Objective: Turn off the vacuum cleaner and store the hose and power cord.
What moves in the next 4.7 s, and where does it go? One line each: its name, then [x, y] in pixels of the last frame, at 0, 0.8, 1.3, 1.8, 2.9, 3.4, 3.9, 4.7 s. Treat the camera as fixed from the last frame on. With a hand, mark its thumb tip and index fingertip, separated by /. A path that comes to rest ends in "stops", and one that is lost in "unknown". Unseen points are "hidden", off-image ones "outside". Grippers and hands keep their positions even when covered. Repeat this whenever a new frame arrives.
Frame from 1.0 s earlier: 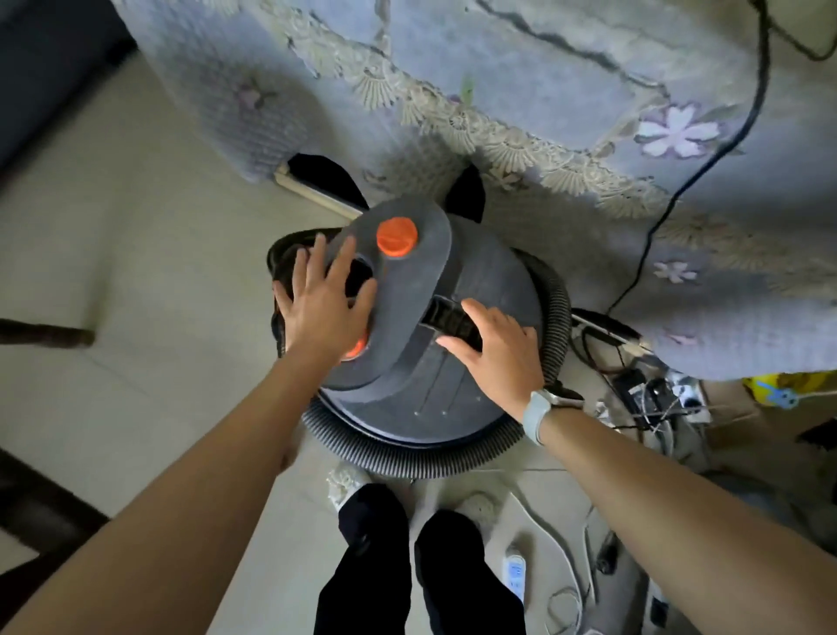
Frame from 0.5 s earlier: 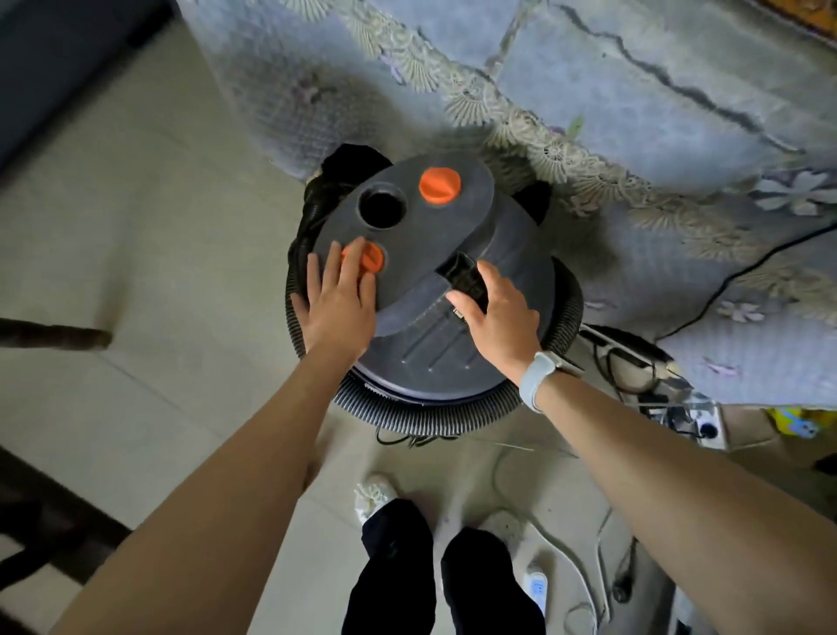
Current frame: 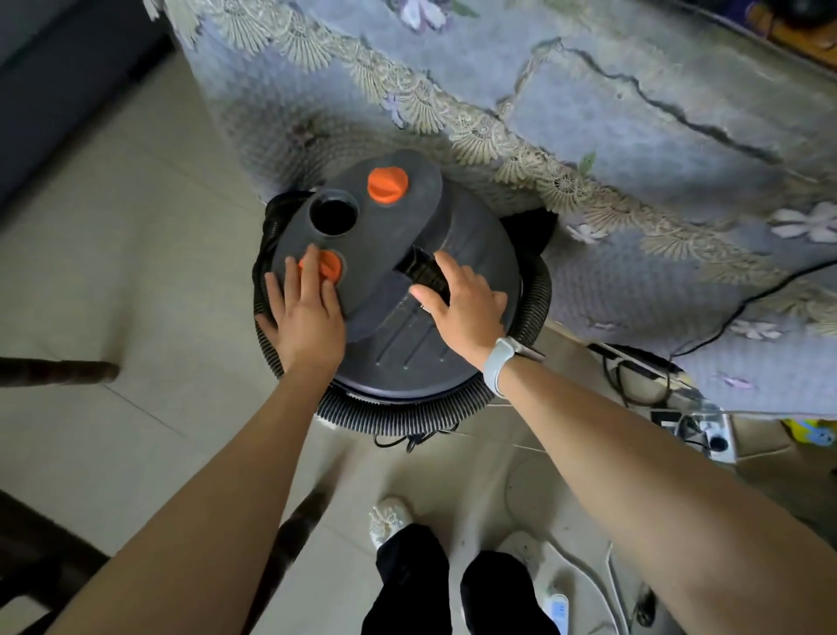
grey canister vacuum cleaner with hose: [403, 285] [384, 265] [384, 265] [384, 265] [384, 265] [425, 305] [329, 290] [189, 237]
thin white cable: [517, 444] [487, 457] [455, 448] [472, 473] hidden hidden hidden hidden
coiled black power cord: [412, 439] [412, 439] [425, 425] [432, 449] hidden hidden hidden hidden
left hand: [323, 279]/[308, 242] [431, 484]/[403, 470] [444, 441]/[436, 429] [449, 450]/[440, 433] [428, 442]/[415, 425] [385, 323]/[355, 288] [236, 253]/[196, 226] outside
right hand: [416, 281]/[438, 248] [520, 469]/[513, 448] [470, 455]/[463, 452] [481, 465]/[473, 463] [539, 392]/[534, 365] [424, 302]/[435, 254] [274, 244]/[290, 207] outside

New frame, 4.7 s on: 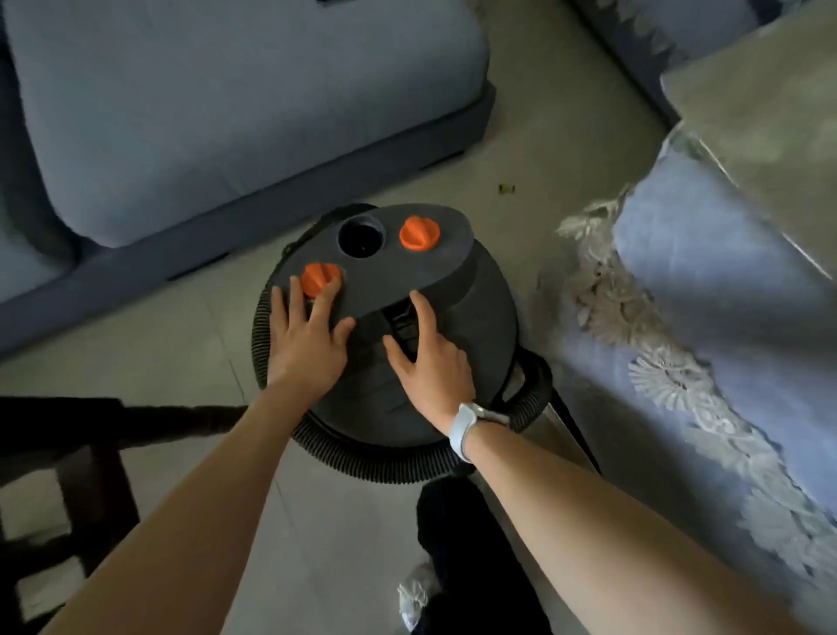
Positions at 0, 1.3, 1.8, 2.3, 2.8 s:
grey canister vacuum cleaner with hose: [395, 338] [524, 249] [561, 192] [568, 126] [525, 63]
left hand: [346, 313]/[330, 271] [552, 51]/[577, 33] outside outside outside
right hand: [387, 334]/[417, 285] [537, 72]/[587, 88] [610, 1]/outside outside outside

